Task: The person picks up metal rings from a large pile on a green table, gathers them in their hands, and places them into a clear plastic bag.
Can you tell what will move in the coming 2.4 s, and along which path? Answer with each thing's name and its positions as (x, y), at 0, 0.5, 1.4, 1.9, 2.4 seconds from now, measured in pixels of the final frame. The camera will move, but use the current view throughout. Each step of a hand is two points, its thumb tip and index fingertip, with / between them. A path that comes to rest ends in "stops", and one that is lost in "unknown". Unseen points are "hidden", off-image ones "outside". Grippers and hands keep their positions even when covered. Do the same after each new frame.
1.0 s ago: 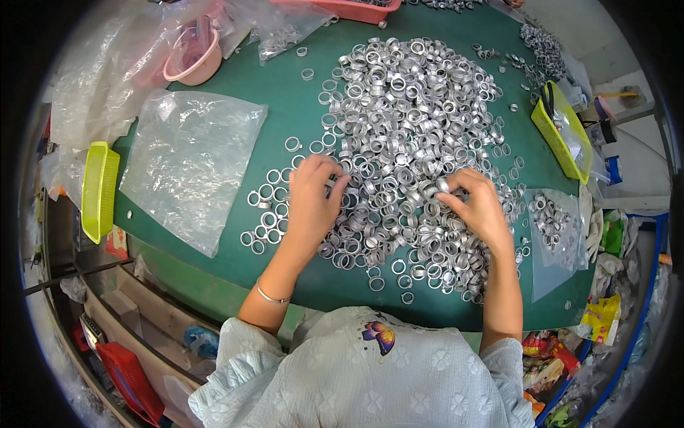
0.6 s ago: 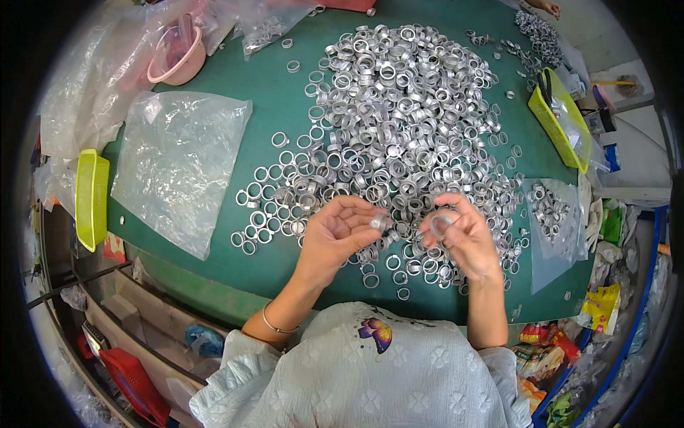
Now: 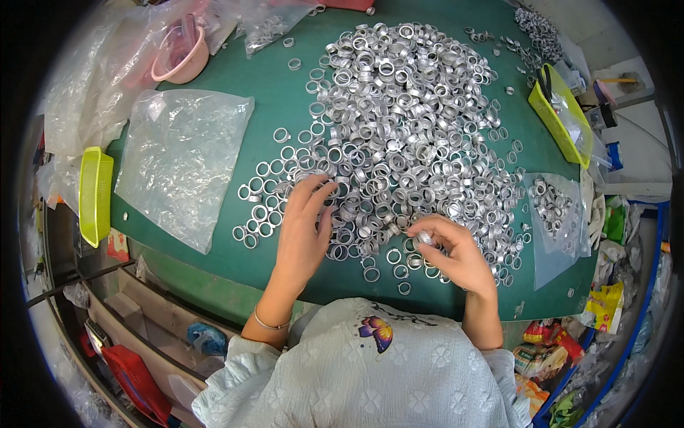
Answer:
left hand: (331, 211)/(337, 188) (380, 241)/(391, 211) (379, 228)/(386, 196) (393, 232)/(397, 202) (393, 221)/(413, 215)
right hand: (423, 249)/(414, 232) (426, 183)/(431, 179) (427, 200)/(429, 191) (420, 198)/(423, 195) (414, 168)/(417, 160)

